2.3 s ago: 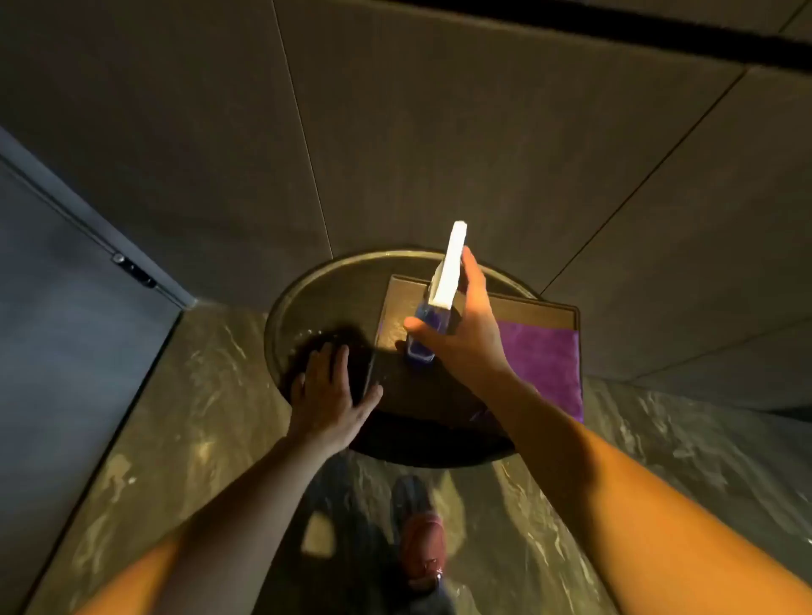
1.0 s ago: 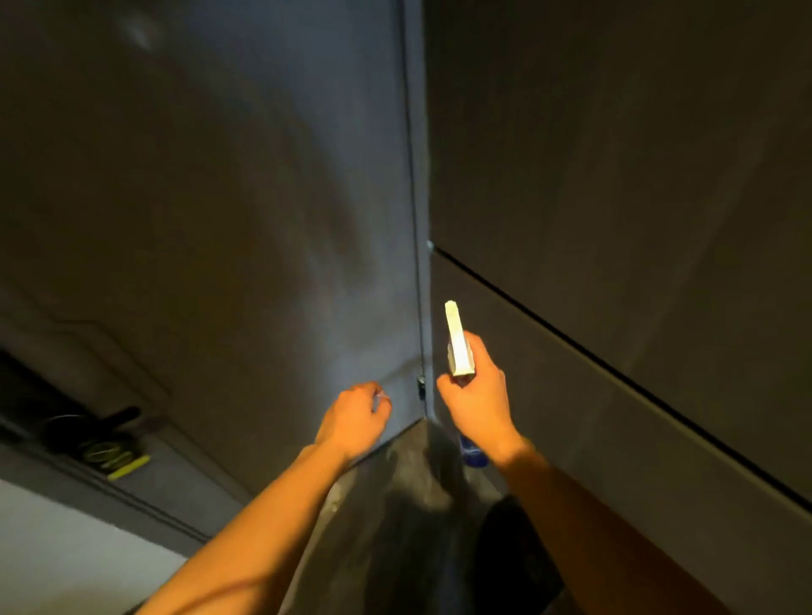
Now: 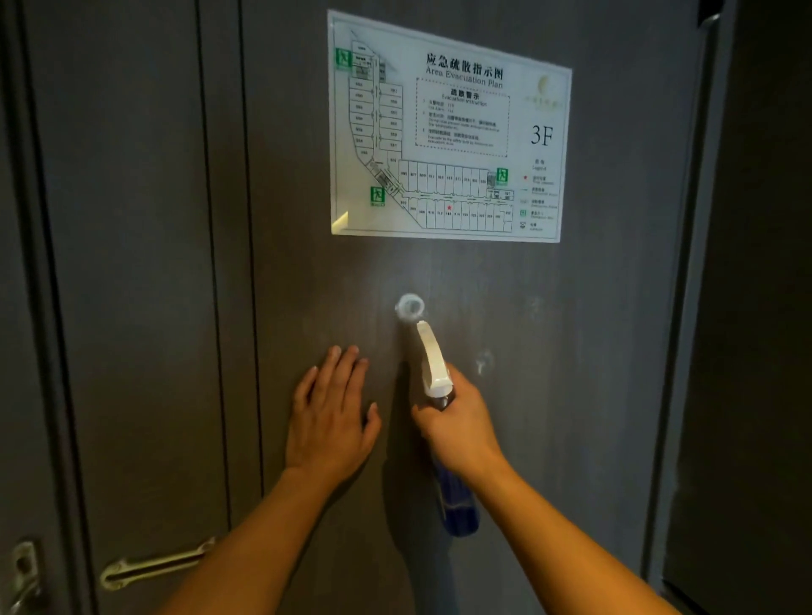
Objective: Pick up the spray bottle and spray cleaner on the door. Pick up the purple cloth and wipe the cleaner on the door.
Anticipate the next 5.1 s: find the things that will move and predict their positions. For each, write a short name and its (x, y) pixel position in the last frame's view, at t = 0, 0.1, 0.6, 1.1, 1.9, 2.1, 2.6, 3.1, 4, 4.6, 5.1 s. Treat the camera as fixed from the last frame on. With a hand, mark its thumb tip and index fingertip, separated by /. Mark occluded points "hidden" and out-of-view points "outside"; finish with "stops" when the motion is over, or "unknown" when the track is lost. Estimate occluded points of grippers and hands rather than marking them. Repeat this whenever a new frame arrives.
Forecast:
spray bottle with white trigger and blue liquid: (447, 437) (460, 441) (534, 474) (556, 430) outside outside outside outside outside stops
left hand: (372, 408)/(356, 362) (370, 409)/(354, 360) (368, 405)/(352, 360) (369, 408)/(351, 364) outside outside unknown
right hand: (414, 409)/(415, 378) (431, 414)/(430, 382) (501, 445)/(500, 411) (533, 401)/(532, 382) outside outside outside outside unknown

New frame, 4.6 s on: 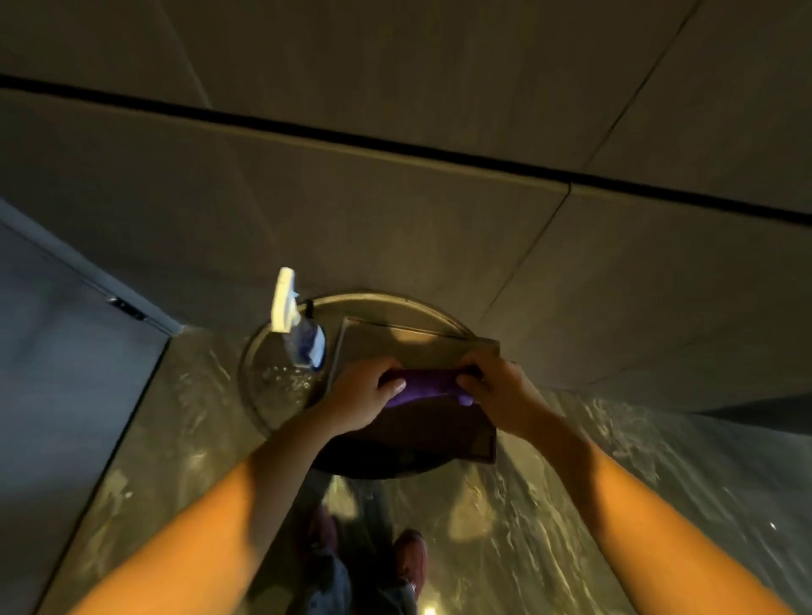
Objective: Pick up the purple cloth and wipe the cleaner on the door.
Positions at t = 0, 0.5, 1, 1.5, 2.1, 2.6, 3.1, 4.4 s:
left hand: (403, 381)/(402, 380) outside unknown
right hand: (464, 380)/(458, 374) outside unknown

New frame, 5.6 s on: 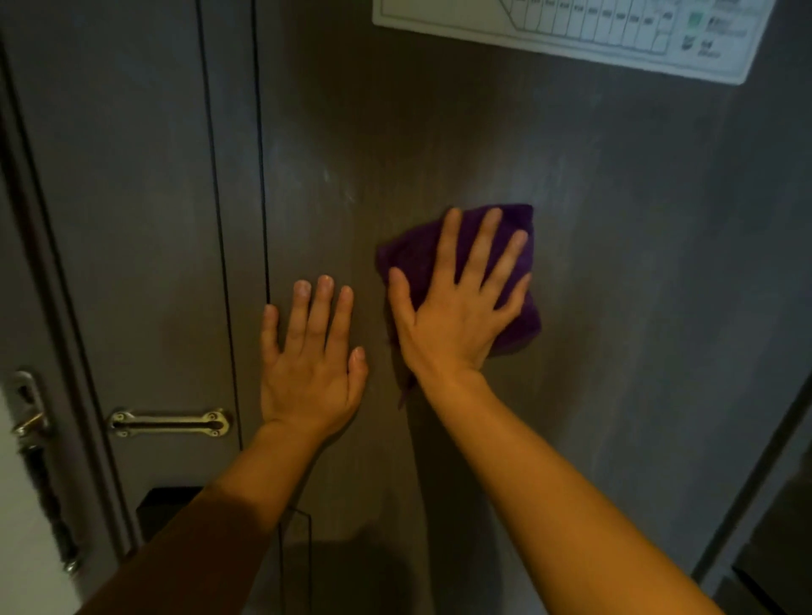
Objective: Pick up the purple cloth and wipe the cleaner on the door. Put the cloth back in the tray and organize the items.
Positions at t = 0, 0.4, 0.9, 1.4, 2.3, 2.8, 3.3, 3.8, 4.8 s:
purple cloth: (462, 279) (453, 363) (471, 521) outside hidden hidden hidden hidden hidden
left hand: (356, 344)/(335, 283) (358, 347)/(332, 285) (361, 398)/(357, 340) outside unknown
right hand: (398, 269)/(458, 217) (411, 373)/(421, 328) (462, 508)/(474, 464) outside unknown

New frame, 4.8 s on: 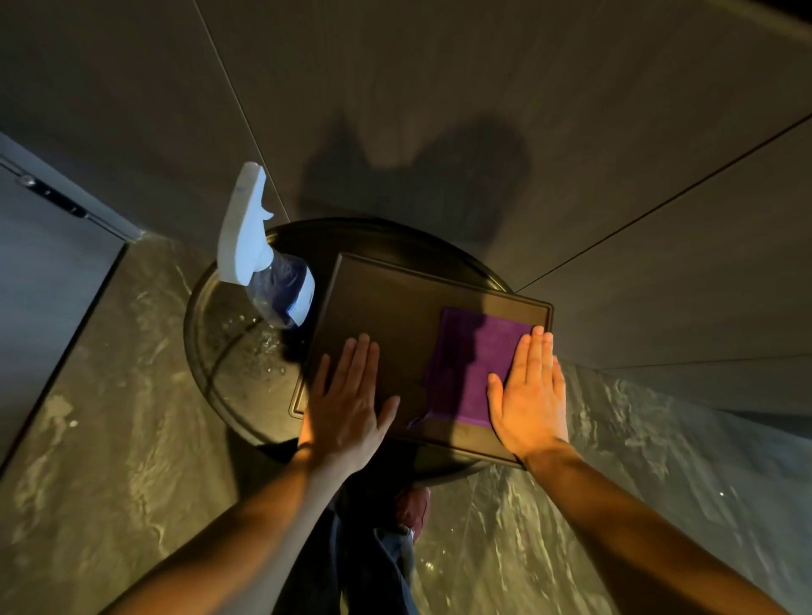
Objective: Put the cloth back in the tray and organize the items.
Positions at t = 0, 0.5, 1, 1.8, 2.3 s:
spray bottle with white trigger and blue liquid: (268, 269) (268, 269) (271, 272) (382, 321) (375, 320)
left hand: (393, 395)/(367, 347) (295, 374)/(247, 339) (296, 375)/(236, 331) (303, 383)/(237, 328) (295, 383)/(237, 331)
right hand: (496, 375)/(532, 339) (355, 347)/(395, 283) (239, 298)/(279, 252) (340, 340)/(383, 299) (349, 388)/(419, 314)

